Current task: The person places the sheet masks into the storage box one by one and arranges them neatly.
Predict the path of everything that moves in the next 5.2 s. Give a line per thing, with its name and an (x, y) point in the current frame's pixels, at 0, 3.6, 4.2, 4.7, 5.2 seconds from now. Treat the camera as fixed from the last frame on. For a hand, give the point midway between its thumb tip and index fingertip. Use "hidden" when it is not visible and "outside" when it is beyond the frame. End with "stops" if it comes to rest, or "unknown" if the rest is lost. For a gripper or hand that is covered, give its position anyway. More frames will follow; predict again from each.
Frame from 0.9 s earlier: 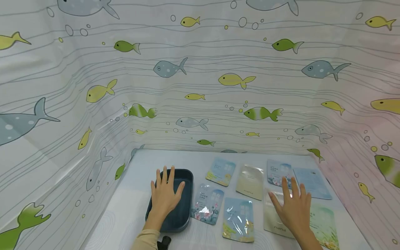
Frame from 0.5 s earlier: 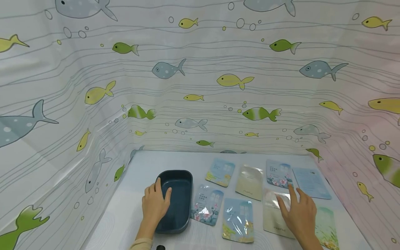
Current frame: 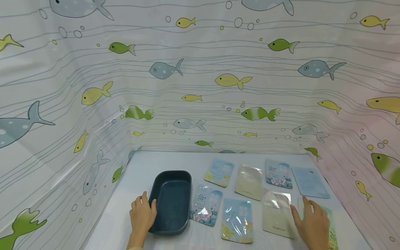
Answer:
green sheet mask packet: (326, 222) hidden (285, 194) (267, 187) (254, 184)
left hand: (145, 198) (147, 211) stops

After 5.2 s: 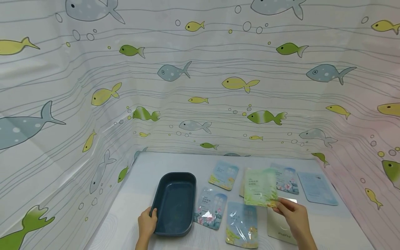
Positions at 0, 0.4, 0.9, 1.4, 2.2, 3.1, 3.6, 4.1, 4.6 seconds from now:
green sheet mask packet: (261, 188) (251, 185) (232, 185) (217, 188) (193, 193) (180, 201) (175, 204) stops
right hand: (274, 201) (262, 199) (244, 197) (228, 197) (204, 200) (187, 206) (183, 209) (178, 215) (175, 219)

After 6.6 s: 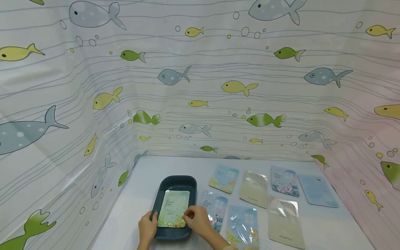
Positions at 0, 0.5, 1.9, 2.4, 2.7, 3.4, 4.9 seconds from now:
right hand: (179, 218) (197, 216) (247, 225) (268, 231) (277, 239) (286, 247) unknown

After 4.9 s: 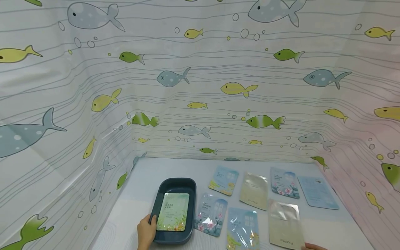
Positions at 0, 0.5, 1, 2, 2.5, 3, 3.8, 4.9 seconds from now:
beige foil sheet mask packet: hidden hidden (279, 212) (252, 197) (235, 196) (221, 196) (197, 199) (182, 206)

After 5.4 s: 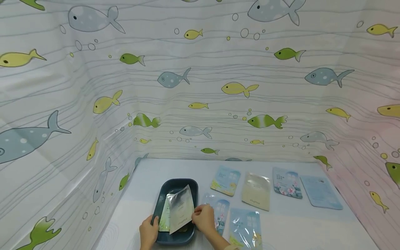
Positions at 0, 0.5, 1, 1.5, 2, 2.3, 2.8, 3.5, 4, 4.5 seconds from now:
right hand: (190, 215) (185, 222) (185, 222) (186, 221) (195, 216) (200, 214) (213, 212) (232, 221) (246, 231) (255, 242)

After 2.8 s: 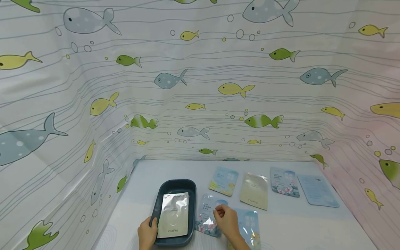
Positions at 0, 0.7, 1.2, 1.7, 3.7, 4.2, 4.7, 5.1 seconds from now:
blue sheet mask packet with yellow flowers: (246, 229) (246, 229) (246, 229) (246, 229) hidden (245, 221) (237, 213) (233, 210)
right hand: (211, 212) (230, 221) (244, 231) (254, 241) unknown

